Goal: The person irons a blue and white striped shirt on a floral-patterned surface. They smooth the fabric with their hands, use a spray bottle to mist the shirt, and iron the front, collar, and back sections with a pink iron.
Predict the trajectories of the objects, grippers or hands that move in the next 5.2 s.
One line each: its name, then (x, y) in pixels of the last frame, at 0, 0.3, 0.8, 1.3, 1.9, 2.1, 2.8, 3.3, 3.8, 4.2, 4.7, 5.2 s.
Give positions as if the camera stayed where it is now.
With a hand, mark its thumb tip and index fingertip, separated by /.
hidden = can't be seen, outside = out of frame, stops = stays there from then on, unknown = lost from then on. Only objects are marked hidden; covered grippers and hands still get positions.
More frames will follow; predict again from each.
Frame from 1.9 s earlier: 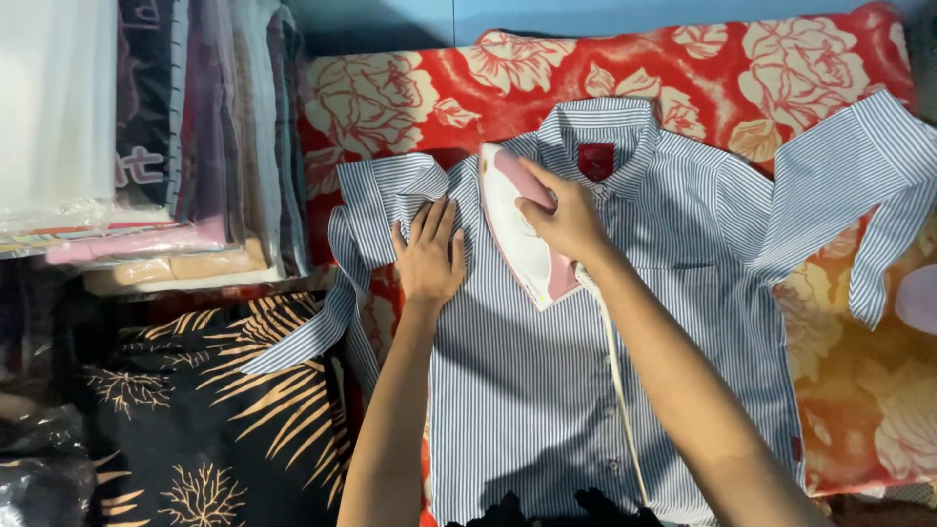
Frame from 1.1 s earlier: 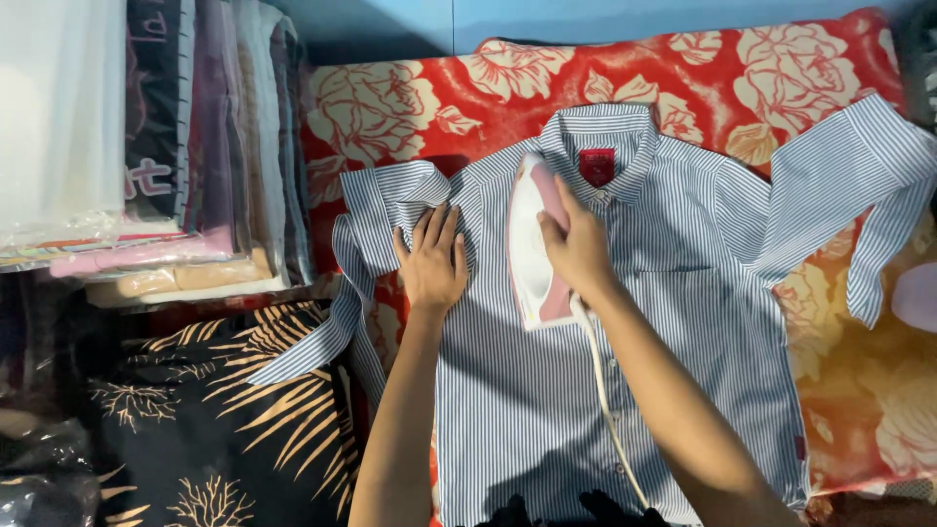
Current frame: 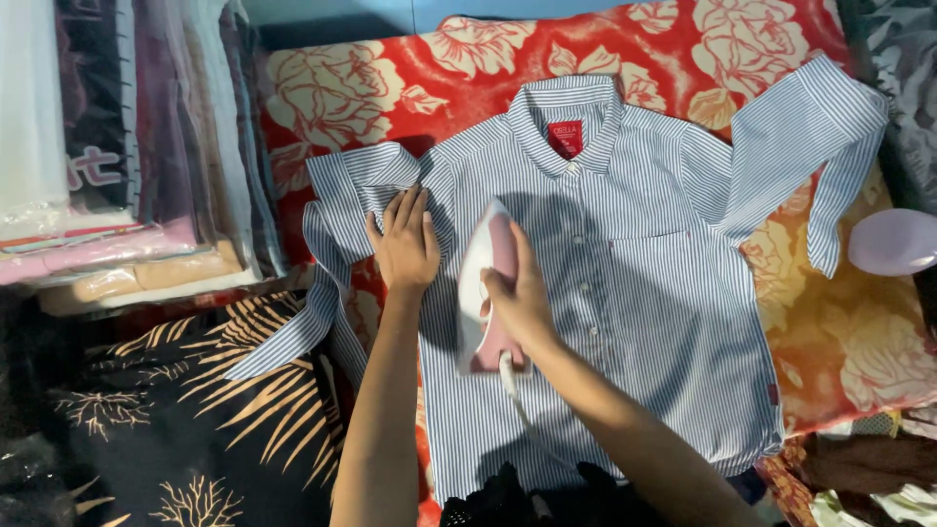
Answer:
pink and white iron: (493, 293) (532, 273) (531, 259) (519, 284) (534, 261) (510, 322) (536, 281) (533, 273) (503, 394) (557, 426) (665, 414) (704, 376)
left hand: (426, 213)/(426, 191) (425, 211)/(425, 190) (427, 213)/(427, 191) (428, 215)/(429, 192) (428, 216)/(428, 194) (427, 215)/(428, 194) (449, 225)/(427, 194) (445, 221)/(425, 195) (427, 217)/(428, 195) (440, 235)/(434, 202) (484, 377)/(458, 335) (490, 385)/(456, 350)
right hand: (487, 271)/(513, 222) (538, 239)/(580, 202) (542, 220)/(591, 200) (528, 248)/(576, 222) (540, 228)/(589, 206) (516, 291)/(567, 265) (541, 251)/(575, 219) (522, 244)/(537, 196) (480, 393)/(480, 322) (546, 419)/(577, 358) (680, 391)/(700, 343) (701, 373)/(705, 314)

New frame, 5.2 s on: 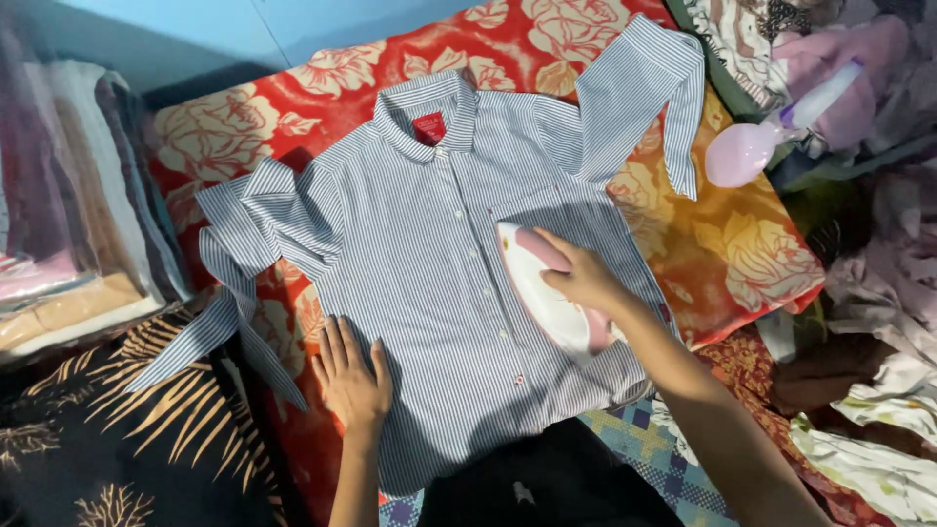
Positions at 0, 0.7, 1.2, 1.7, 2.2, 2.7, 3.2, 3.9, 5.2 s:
pink and white iron: (553, 290) (719, 236) (719, 236) (719, 236) (719, 236) (719, 236) (719, 236) (566, 370) (553, 316)
blue and white striped shirt: (480, 278) (483, 272) (496, 288) (521, 343) (491, 338) (494, 340) (492, 359) stops
left hand: (380, 347)/(343, 321) (361, 361)/(340, 371) (388, 438)/(388, 435) (426, 496)/(419, 500) (432, 439)/(413, 426) (473, 222)/(447, 191) (485, 239)/(450, 206) (453, 317)/(407, 287) (457, 318)/(400, 290)
right hand: (546, 286)/(539, 235) (687, 245)/(697, 251) (679, 312)/(702, 326) (674, 388)/(690, 380) (648, 319)/(653, 299) (545, 199)/(557, 197) (660, 203)/(670, 184) (561, 365)/(563, 335) (540, 287)/(548, 255)

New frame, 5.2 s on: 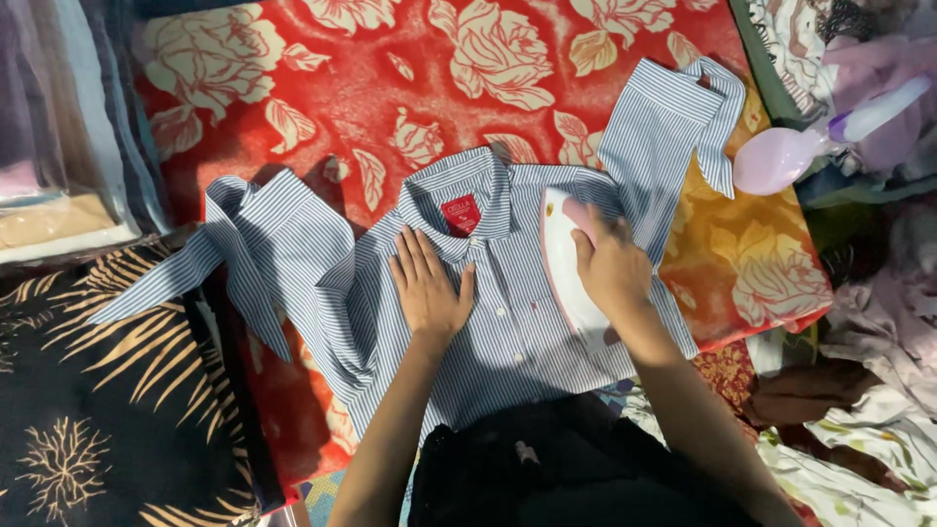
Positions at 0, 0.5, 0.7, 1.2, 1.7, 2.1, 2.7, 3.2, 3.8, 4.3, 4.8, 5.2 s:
pink and white iron: (581, 271) (549, 216) (542, 192) (541, 207) (577, 249) (571, 313) (571, 288) (582, 261) (552, 177) (424, 313) (399, 281) (407, 282)
left hand: (477, 265)/(419, 231) (476, 264)/(419, 229) (475, 261)/(417, 229) (476, 262)/(419, 227) (474, 259)/(420, 226) (474, 257)/(421, 226) (474, 261)/(420, 229) (473, 261)/(419, 229) (384, 293)/(347, 272) (336, 306)/(311, 283) stops
right hand: (571, 239)/(582, 207) (539, 166)/(556, 142) (534, 139)/(553, 114) (535, 154)/(555, 131) (555, 206)/(559, 179) (555, 296)/(552, 256) (554, 268)/(559, 232) (564, 220)/(580, 194) (553, 128)/(573, 88) (406, 286)/(399, 238) (383, 261)/(376, 217) (388, 256)/(383, 213)

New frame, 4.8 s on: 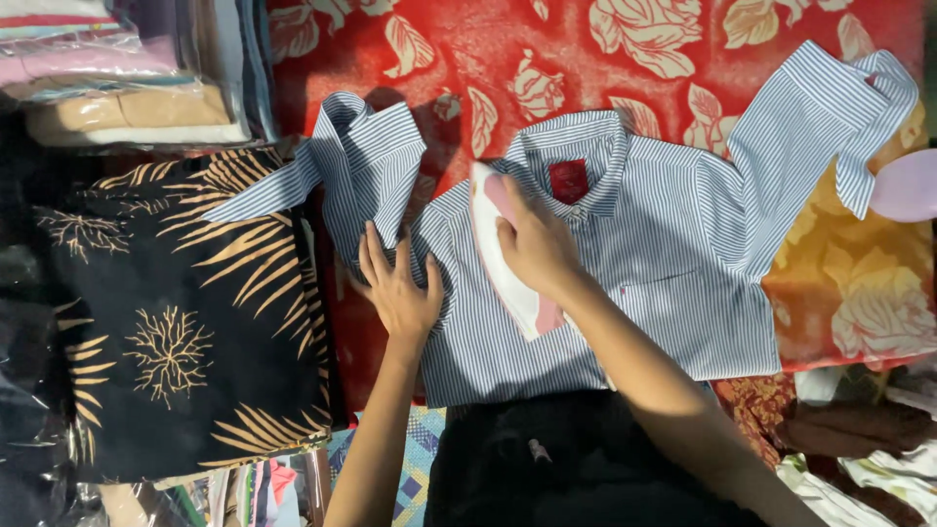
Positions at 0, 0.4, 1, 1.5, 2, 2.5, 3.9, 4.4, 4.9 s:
pink and white iron: (512, 252) (528, 256) (692, 264) (658, 172) (682, 183) (672, 188) (629, 225) (925, 336) outside
blue and white striped shirt: (589, 290) (589, 290) (589, 290) (589, 290) (589, 290) (589, 290) (589, 290) (594, 298) (617, 290)
left hand: (428, 256)/(407, 232) (424, 255)/(409, 229) (478, 246)/(461, 202) (555, 183)/(528, 147) (555, 179)/(527, 143) (556, 183)/(526, 148) (483, 252)/(458, 216) (458, 222)/(440, 203) (610, 340)/(620, 329)
right hand: (499, 227)/(502, 180) (503, 223)/(509, 177) (652, 226)/(650, 179) (620, 152)/(614, 123) (645, 172)/(645, 140) (634, 173)/(633, 138) (572, 185)/(569, 155) (871, 279)/(872, 249) (706, 311)/(693, 320)

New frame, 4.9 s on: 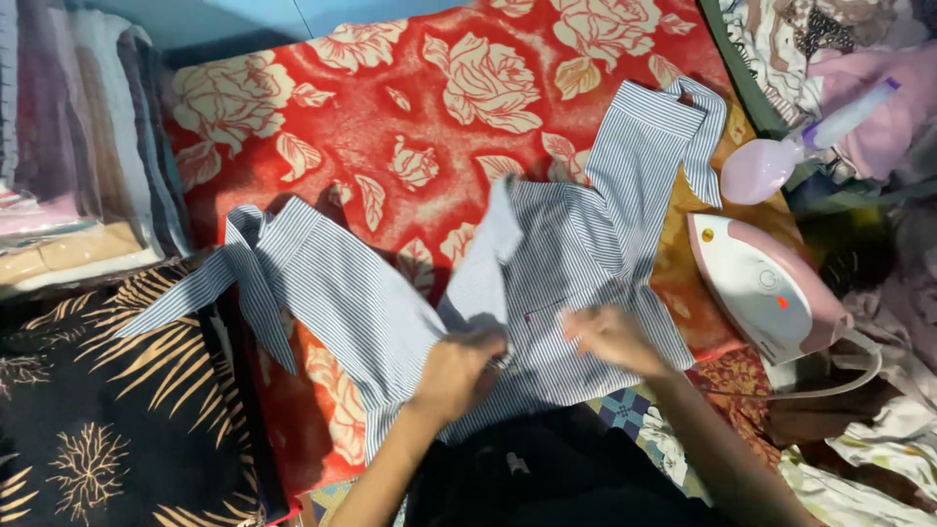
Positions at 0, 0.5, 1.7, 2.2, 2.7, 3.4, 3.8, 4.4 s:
blue and white striped shirt: (512, 322) (534, 303) outside outside (731, 152) (445, 140) (419, 170) (417, 182)
left hand: (489, 371)/(492, 358) (528, 211)/(556, 179) outside outside (720, 47)/outside (299, 322)/(321, 333) (303, 320)/(315, 322) (309, 323)/(314, 329)
right hand: (577, 321)/(574, 333) (497, 377)/(480, 401) unknown

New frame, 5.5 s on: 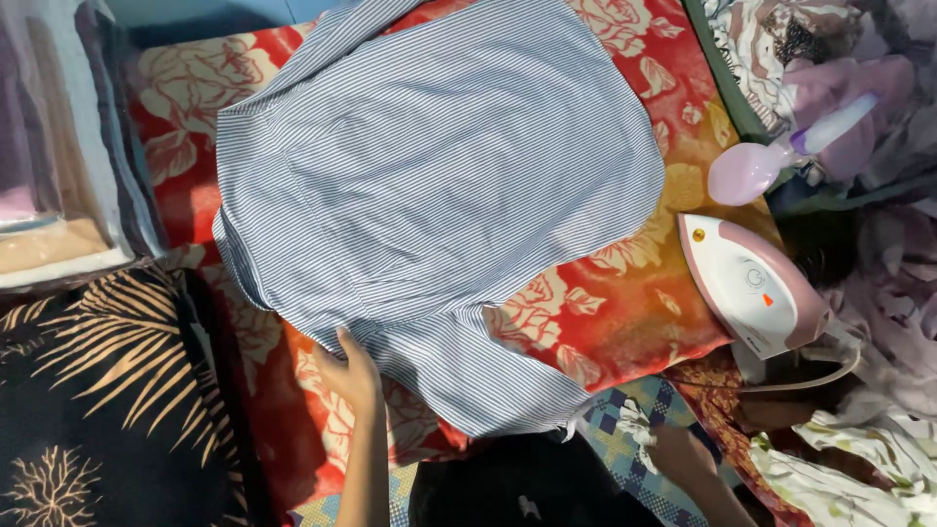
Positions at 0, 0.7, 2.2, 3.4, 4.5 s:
left hand: (337, 331)/(333, 338) (341, 354)/(348, 369) (342, 271)/(284, 247) (338, 278)/(285, 253) (305, 174)/(268, 147)
right hand: (650, 445)/(656, 437) (617, 226)/(611, 226) outside (224, 65)/(199, 40) (469, 160)/(465, 119)

